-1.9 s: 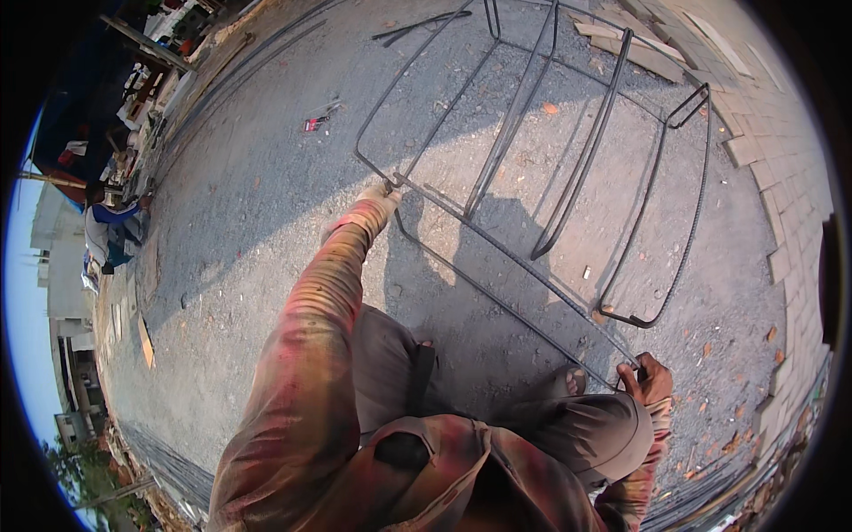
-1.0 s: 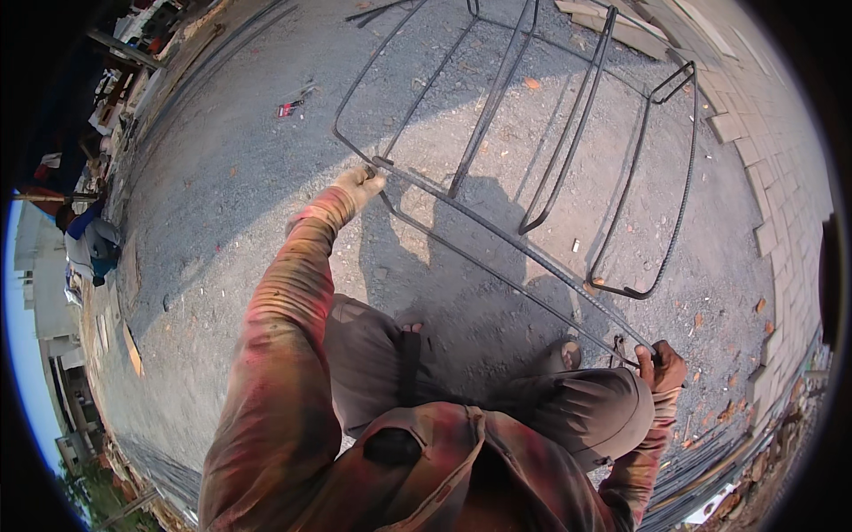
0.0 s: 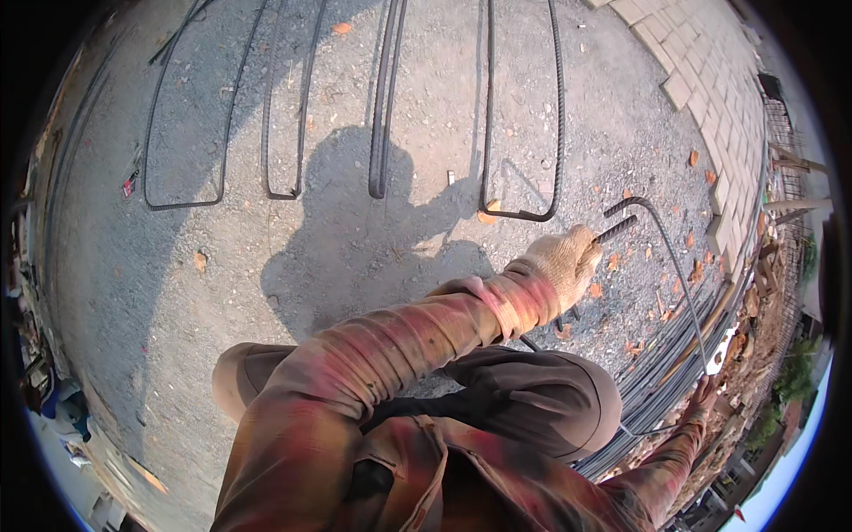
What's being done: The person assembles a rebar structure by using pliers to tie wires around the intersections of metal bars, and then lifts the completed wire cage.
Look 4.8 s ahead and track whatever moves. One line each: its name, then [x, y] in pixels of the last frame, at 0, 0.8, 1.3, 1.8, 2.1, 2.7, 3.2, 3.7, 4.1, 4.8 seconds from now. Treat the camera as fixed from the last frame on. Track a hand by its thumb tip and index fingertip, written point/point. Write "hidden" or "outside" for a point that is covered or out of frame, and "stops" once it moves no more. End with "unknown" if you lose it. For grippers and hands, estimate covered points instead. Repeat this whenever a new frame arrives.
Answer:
rectangular rebar loop: [632, 319] [543, 269] [478, 244] [463, 235] [472, 230] [422, 229] [377, 221] [374, 214] [360, 217] [362, 201]
rebar cage frame: [349, 86] [349, 86] [349, 86] [349, 86] [349, 86] [349, 86] [349, 86] [349, 86] [326, 71] [329, 63]
left hand: [596, 254]/[585, 250] [438, 229]/[431, 231] [355, 228]/[356, 237] [335, 214]/[331, 222] [343, 212]/[339, 222] [276, 214]/[274, 222] [226, 213]/[227, 220] [207, 205]/[207, 212] [192, 214]/[193, 219] [196, 201]/[198, 205]
right hand: [704, 376]/[705, 379] [649, 266]/[655, 272] [613, 210]/[623, 212] [598, 201]/[610, 206] [608, 196]/[620, 203] [558, 171]/[575, 176] [529, 176]/[538, 164] [551, 171]/[547, 178] [554, 175]/[544, 189] [566, 147]/[559, 161]

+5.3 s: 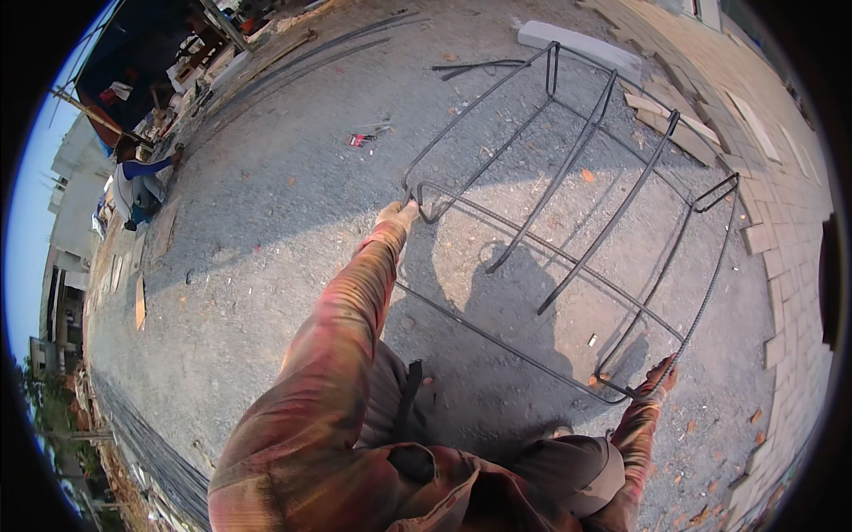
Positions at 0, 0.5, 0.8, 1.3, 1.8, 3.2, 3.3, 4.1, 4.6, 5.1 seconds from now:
rectangular rebar loop: [524, 298] [528, 289] [523, 294] [526, 291] [522, 289] [521, 278] [522, 278] [541, 292] [556, 294] [565, 300]
rebar cage frame: [582, 206] [582, 203] [581, 202] [579, 201] [580, 199] [582, 201] [584, 200] [603, 216] [638, 238] [641, 246]
left hand: [413, 203]/[406, 212] [411, 205]/[402, 195] [409, 207]/[407, 201] [409, 207]/[410, 198] [400, 207]/[408, 194] [378, 161]/[390, 168] [382, 156]/[393, 166] [451, 141]/[448, 141] [583, 347]/[579, 342] [611, 280]/[613, 282]
right hand: [675, 355]/[664, 362] [679, 354]/[670, 357] [672, 356]/[664, 360] [674, 354]/[666, 360] [674, 349]/[665, 356] [674, 362]/[656, 362] [674, 368]/[657, 367] [675, 369]/[654, 379] [667, 353]/[653, 359] [648, 376]/[645, 372]

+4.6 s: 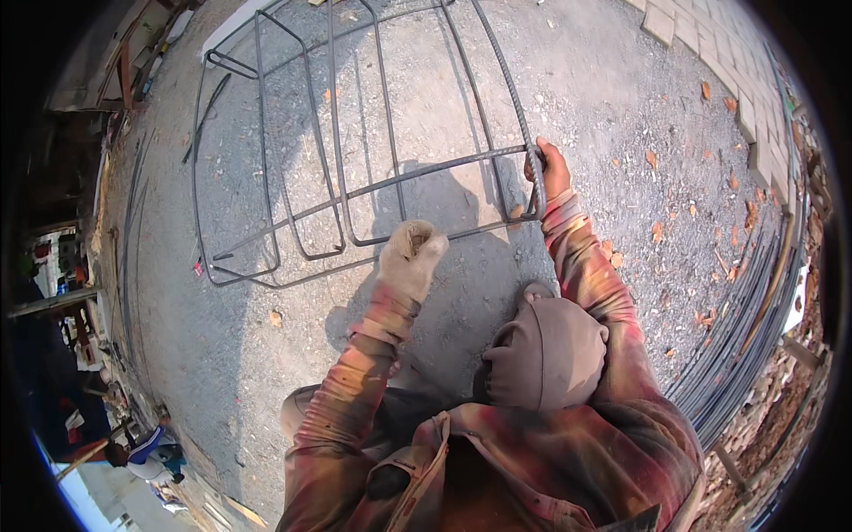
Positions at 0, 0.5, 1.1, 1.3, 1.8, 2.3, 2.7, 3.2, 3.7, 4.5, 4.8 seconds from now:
rectangular rebar loop: [386, 217] [383, 221] [375, 216] [380, 212] [375, 215] [376, 219] [338, 236] [354, 227] [386, 200] [366, 219] [360, 213]
rebar cage frame: [349, 120] [355, 122] [344, 124] [348, 120] [347, 122] [345, 124] [314, 153] [328, 147] [343, 124] [336, 140] [333, 136]
left hand: [438, 236]/[435, 233] [401, 158]/[405, 157] [407, 154]/[408, 152] [409, 154]/[407, 152] [410, 161]/[407, 163] [418, 170]/[413, 170] [423, 168]/[418, 166] [428, 246]/[433, 249] [412, 226]/[411, 229] [370, 238]/[382, 236] [347, 226]/[358, 237]
right hand: [541, 139]/[533, 159] [546, 177]/[543, 174] [509, 217]/[515, 218] [512, 217]/[517, 219] [513, 218]/[517, 216] [520, 224]/[526, 213] [464, 142]/[476, 141] [378, 187]/[400, 168] [388, 178]/[405, 165] [385, 196]/[408, 171] [382, 198]/[403, 175]

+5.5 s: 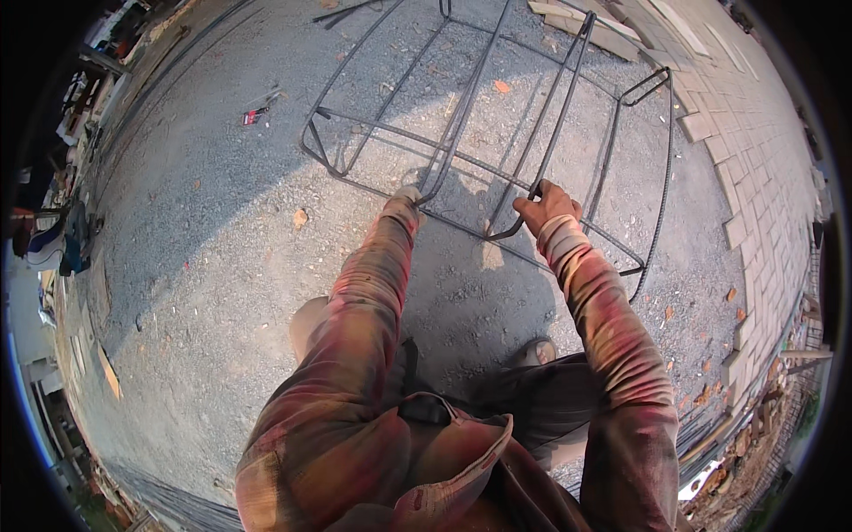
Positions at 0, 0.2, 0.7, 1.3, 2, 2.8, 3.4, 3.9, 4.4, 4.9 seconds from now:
rectangular rebar loop: [469, 192] [480, 192] [470, 194] [473, 190] [459, 191] [468, 199] [477, 220] [489, 222] [500, 226] [503, 225]
rebar cage frame: [506, 122] [518, 128] [505, 126] [509, 125] [493, 121] [505, 122] [514, 126] [526, 131] [541, 140] [560, 139]
left hand: [422, 197]/[421, 200] [434, 200]/[430, 203] [424, 199]/[422, 204] [351, 157]/[337, 171] [354, 167]/[349, 169] [350, 103]/[329, 99] [324, 120]/[306, 122] [321, 118]/[307, 121] [339, 117]/[304, 103] [553, 195]/[551, 170]
right hand: [520, 204]/[541, 200] [527, 206]/[547, 201] [521, 212]/[544, 200] [529, 213]/[552, 200] [534, 216]/[556, 197] [520, 216]/[540, 206] [591, 219]/[603, 214] [638, 276]/[641, 278] [627, 275]/[628, 283] [640, 288]/[626, 270]

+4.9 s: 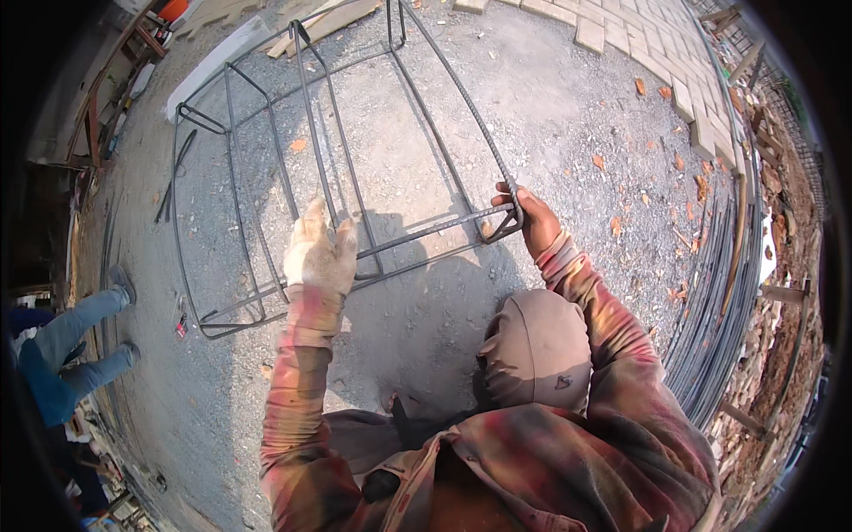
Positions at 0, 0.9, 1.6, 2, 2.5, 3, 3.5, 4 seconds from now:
rectangular rebar loop: [366, 266] [395, 257] [360, 263] [355, 272] [368, 267] [370, 272] [366, 270] [366, 266]
left hand: [355, 221]/[336, 204] [351, 244]/[334, 257] [364, 253]/[343, 248] [374, 274]/[355, 240] [375, 272]/[349, 236] [376, 272]/[355, 245] [375, 276]/[349, 243] [367, 287]/[332, 242]
right hand: [525, 188]/[502, 185] [493, 213]/[501, 190] [494, 207]/[500, 193] [490, 221]/[505, 183] [486, 263]/[509, 229] [474, 244]/[488, 234] [477, 243]/[484, 230] [469, 247]/[481, 230]

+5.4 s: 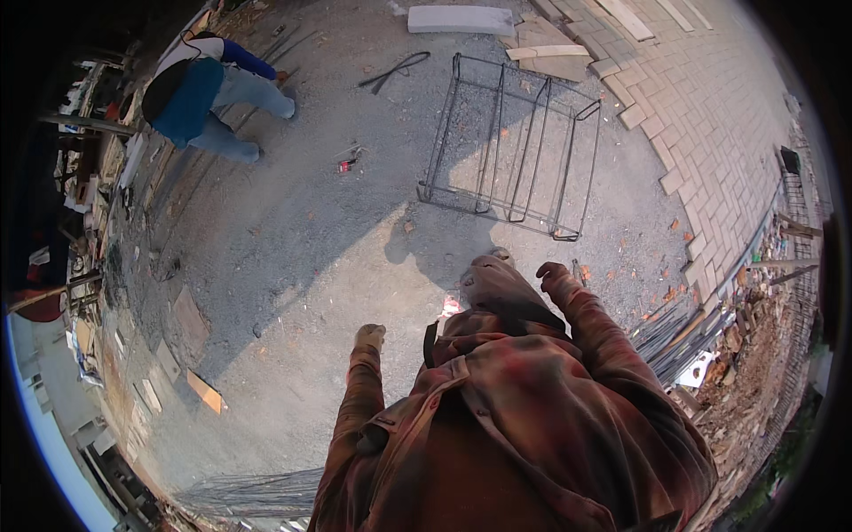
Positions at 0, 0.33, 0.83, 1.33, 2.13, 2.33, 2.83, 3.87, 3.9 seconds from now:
looped bundle of tie wire: [393, 70] [393, 70] [393, 70] [393, 70] [393, 70] [393, 70] [397, 72] [226, 86] [218, 91]
left hand: [388, 324]/[386, 327] [378, 318]/[379, 320] [271, 262]/[272, 265] [259, 162]/[259, 166] [377, 95]/[381, 92] [388, 96]/[389, 96] [382, 90]/[387, 85] [245, 81]/[247, 81] [237, 83]/[240, 83]
right hand: [541, 288]/[537, 280] [526, 300]/[526, 299] [331, 152]/[336, 151] [418, 287]/[428, 288] [413, 94]/[418, 97] [417, 84]/[425, 84] [422, 80]/[423, 82] [256, 80]/[259, 82] [247, 81]/[250, 84]

